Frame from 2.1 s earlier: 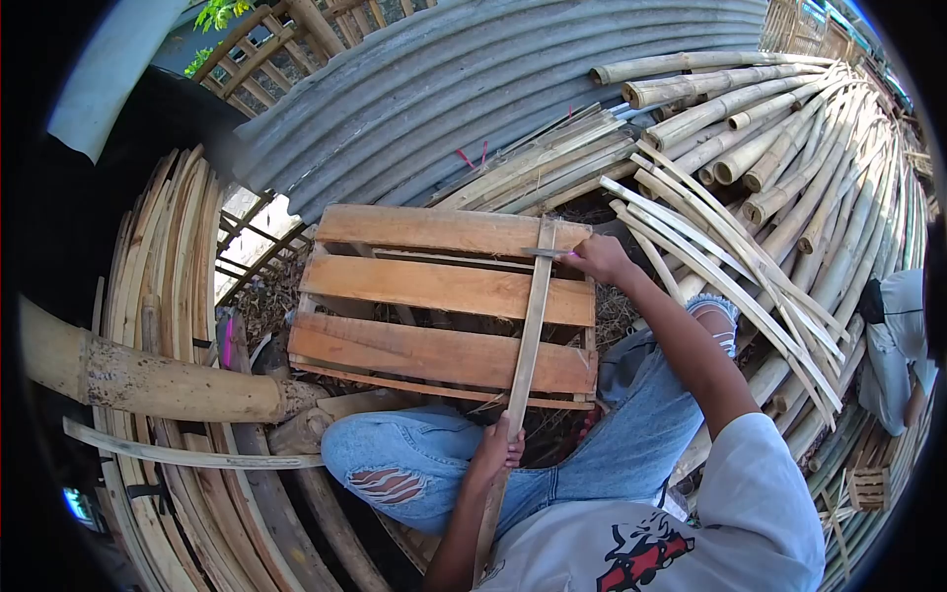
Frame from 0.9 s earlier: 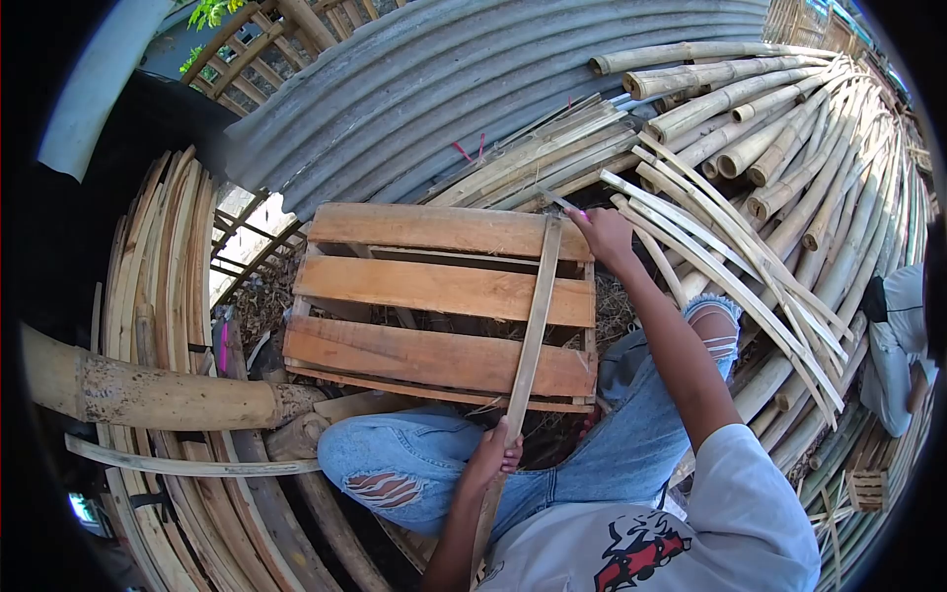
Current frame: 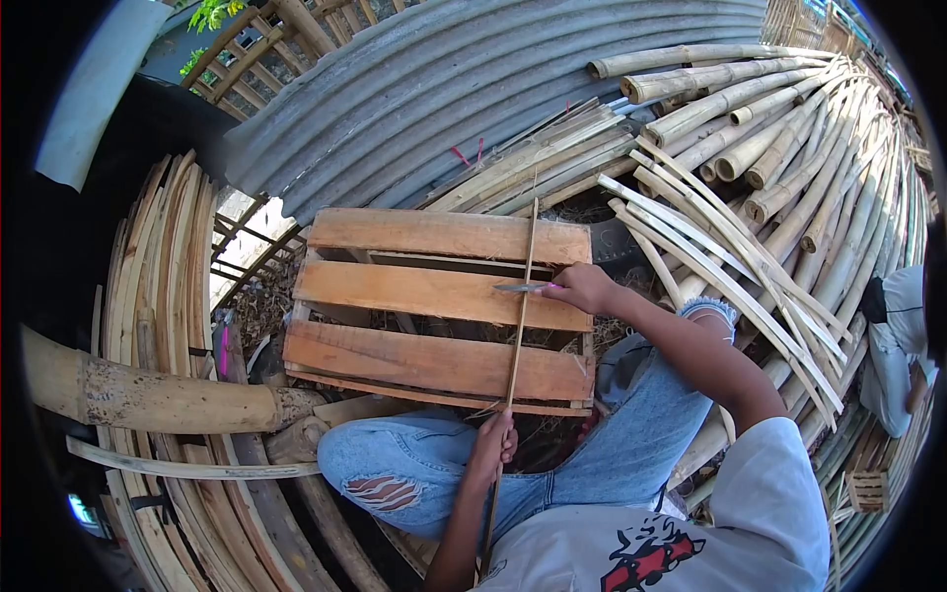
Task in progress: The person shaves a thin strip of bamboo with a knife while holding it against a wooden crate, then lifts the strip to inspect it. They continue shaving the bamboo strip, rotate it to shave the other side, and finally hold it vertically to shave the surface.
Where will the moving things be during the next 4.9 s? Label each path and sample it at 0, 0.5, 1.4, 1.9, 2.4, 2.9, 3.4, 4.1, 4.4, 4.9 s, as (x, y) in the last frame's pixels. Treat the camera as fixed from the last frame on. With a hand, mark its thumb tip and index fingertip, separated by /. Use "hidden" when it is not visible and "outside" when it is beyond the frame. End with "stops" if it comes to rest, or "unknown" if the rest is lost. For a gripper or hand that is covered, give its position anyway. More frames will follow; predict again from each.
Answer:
knife with pink handle: (539, 289) (538, 264) (532, 249) (559, 221) (554, 218) (551, 220) (549, 226) (552, 252) (562, 227) (549, 241)
left hand: (505, 409)/(510, 428) (508, 410)/(510, 429) (503, 409)/(508, 430) (506, 412)/(510, 432) (510, 414)/(513, 434) (509, 414)/(513, 434) (517, 394)/(518, 415) (510, 419)/(512, 438) (512, 420)/(514, 439) unknown
right hand: (540, 293)/(565, 299) (544, 262)/(568, 266) (535, 252)/(559, 260) (560, 217)/(583, 226) (551, 222)/(576, 239) (550, 220)/(572, 238) (545, 228)/(567, 240) (554, 259)/(573, 253) (569, 233)/(584, 237) (561, 239)/(575, 242)

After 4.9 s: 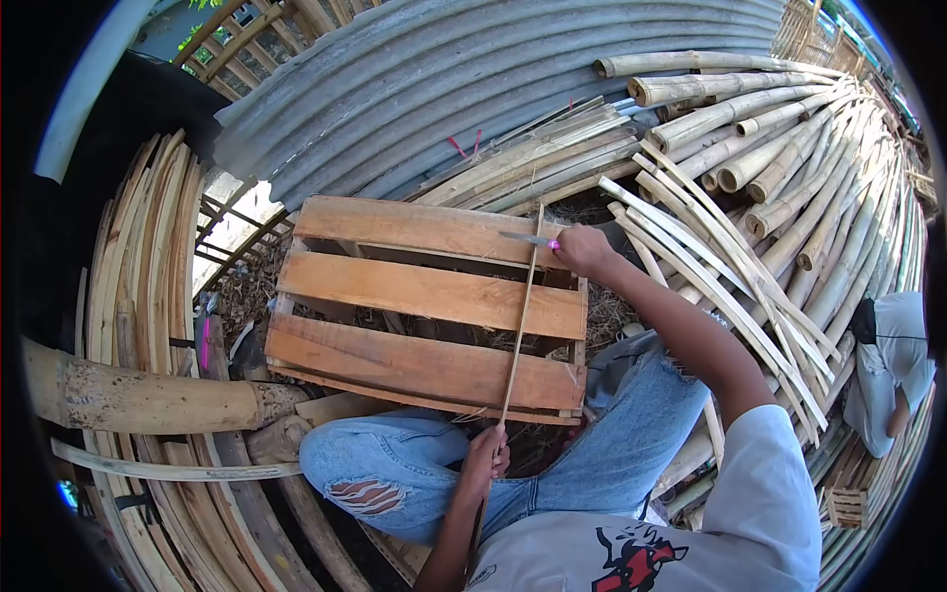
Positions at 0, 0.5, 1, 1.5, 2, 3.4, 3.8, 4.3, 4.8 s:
thin bamboo strip: (508, 399) (512, 398) (512, 398) (513, 398) (384, 282) (380, 127) (384, 208) (402, 211) (450, 263)
knife with pink handle: (546, 243) (582, 215) (556, 246) (577, 210) (576, 187) (649, 185) (560, 160) (548, 124) (504, 225)
right hand: (559, 242)/(573, 245) (592, 225)/(602, 228) (566, 251)/(580, 254) (569, 218)/(585, 229) (560, 191)/(577, 220) (621, 189)/(623, 202) (513, 149)/(523, 151) (511, 123)/(514, 127) (473, 233)/(471, 236)

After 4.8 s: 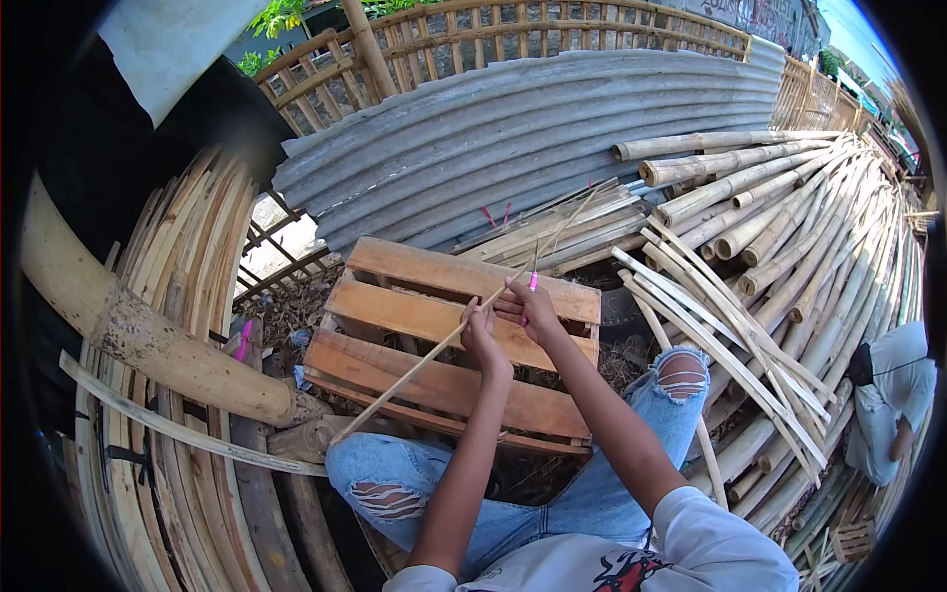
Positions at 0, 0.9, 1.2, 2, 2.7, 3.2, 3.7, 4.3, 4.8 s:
thin bamboo strip: (488, 303) (519, 279) (521, 297) (540, 315) (543, 334) (542, 342) (546, 341) (558, 335) (559, 335)
knife with pink handle: (534, 277) (570, 235) (567, 249) (562, 340) (550, 414) (538, 450) (571, 386) (557, 461) (574, 400)
left hand: (475, 307)/(476, 297) (329, 407)/(387, 391) (411, 426)/(440, 419) (518, 443)/(521, 425) (515, 445)/(534, 444) (528, 459)/(532, 461) (538, 465)/(537, 467) (554, 473)/(558, 470) (545, 474)/(541, 469)
right hand: (509, 280)/(506, 285) (536, 245)/(545, 247) (537, 260)/(542, 264) (549, 346)/(546, 356) (548, 411)/(559, 434) (544, 451)/(557, 459) (569, 399)/(595, 406) (563, 463)/(582, 467) (573, 403)/(597, 414)

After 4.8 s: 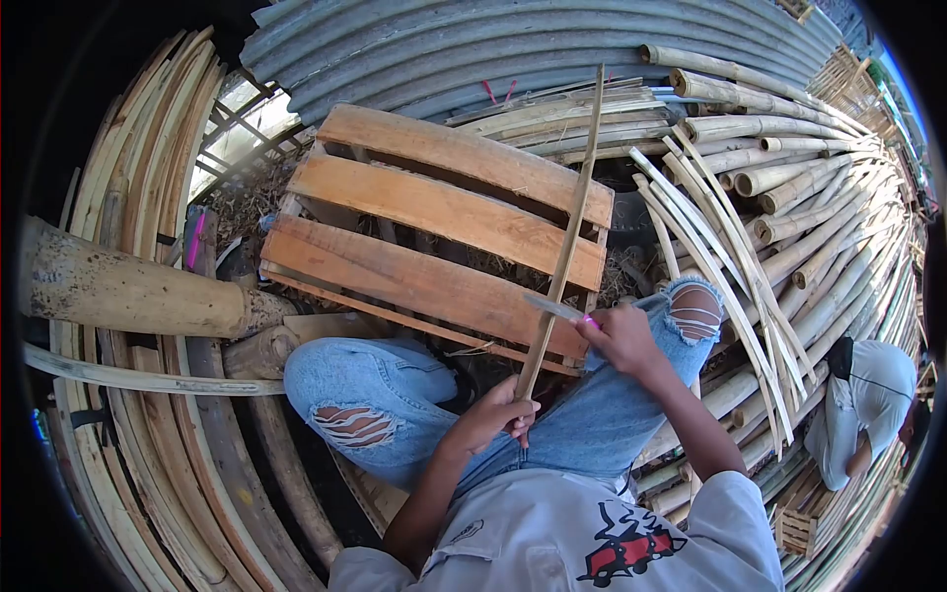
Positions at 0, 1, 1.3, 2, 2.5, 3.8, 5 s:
thin bamboo strip: (573, 237) (577, 220) (580, 212) (577, 220) (577, 221) (582, 215) (589, 219)
knife with pink handle: (579, 317) (535, 344) (535, 354) (572, 274) (593, 242) (579, 257) (595, 221)
left hand: (539, 404)/(533, 397) (524, 383)/(514, 395) (516, 368)/(512, 382) (520, 376)/(515, 388) (515, 370)/(512, 386) (514, 367)/(505, 383) (510, 383)/(504, 394)
right hand: (578, 322)/(600, 337) (539, 344)/(560, 361) (533, 356)/(556, 365) (573, 278)/(595, 298) (594, 245)/(612, 269) (580, 259)/(598, 277) (604, 230)/(601, 229)

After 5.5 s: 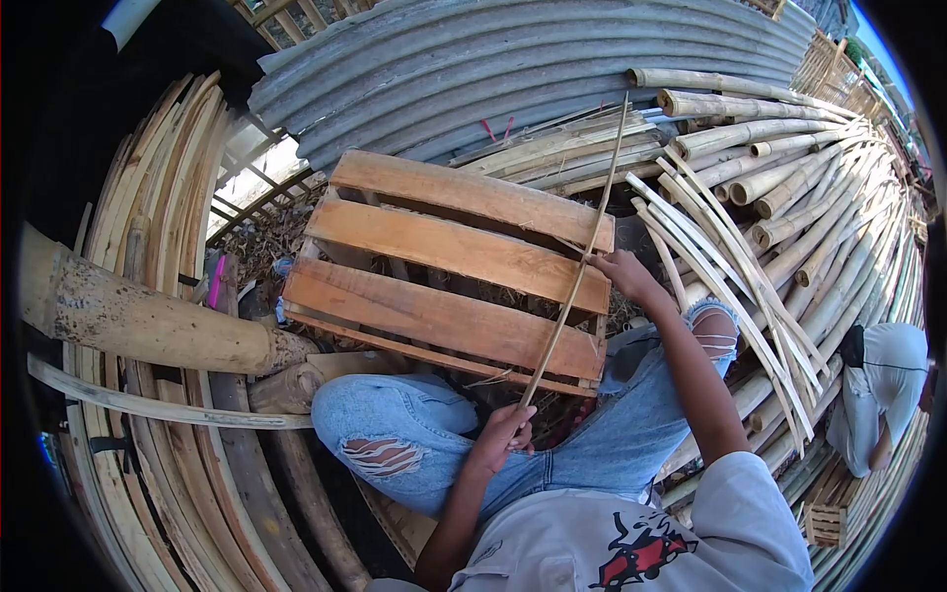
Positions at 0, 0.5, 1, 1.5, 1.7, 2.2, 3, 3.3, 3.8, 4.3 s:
knife with pink handle: (587, 256) (569, 346) (553, 375) (549, 400) (542, 408) (581, 335) (580, 318) (545, 383) (554, 353) (535, 382)
left hand: (531, 407)/(523, 423) (540, 387)/(536, 398) (544, 396)/(539, 391) (551, 415)/(550, 405) (546, 411)/(543, 405) (537, 430)/(541, 411) (536, 424)/(538, 407) (531, 402)/(525, 404) (526, 407)/(520, 412) (530, 405)/(526, 404)
right hand: (595, 262)/(593, 266) (569, 348)/(588, 365) (551, 380)/(568, 391) (547, 403)/(562, 412) (543, 411)/(559, 419) (583, 340)/(593, 363) (581, 322)/(595, 346) (544, 386)/(562, 394) (554, 352)/(576, 370) (533, 386)/(558, 392)

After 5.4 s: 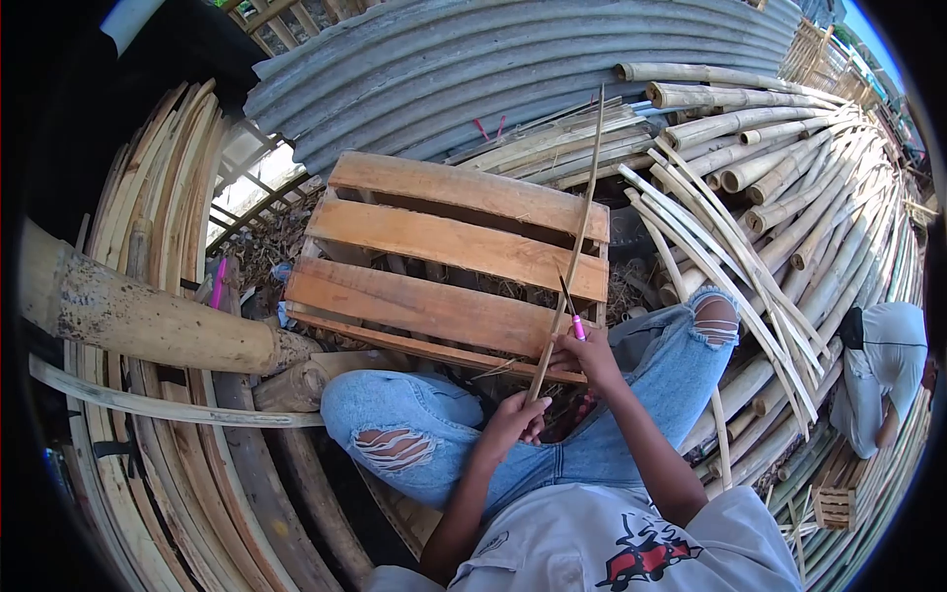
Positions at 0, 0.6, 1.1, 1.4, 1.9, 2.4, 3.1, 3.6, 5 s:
thin bamboo strip: (579, 244) (581, 231) (553, 223) (531, 242) (528, 260) (539, 264) (548, 259) (548, 265) (555, 255)
knife with pink handle: (574, 318) (583, 318) (560, 300) (533, 308) (568, 318) (571, 325) (561, 285) (567, 308) (569, 265)
left hand: (546, 398)/(540, 413) (561, 356)/(568, 366) (537, 383)/(533, 391) (503, 401)/(516, 402) (501, 384)/(523, 399) (528, 399)/(527, 401) (530, 394)/(524, 396) (531, 382)/(534, 384) (546, 397)/(541, 391)
right hand: (556, 333)/(554, 341) (563, 339)/(570, 347) (540, 327)/(545, 329) (513, 341)/(525, 338) (558, 323)/(558, 344) (569, 324)/(585, 345) (558, 292)/(581, 299) (564, 313)/(584, 320) (572, 269)/(592, 285)

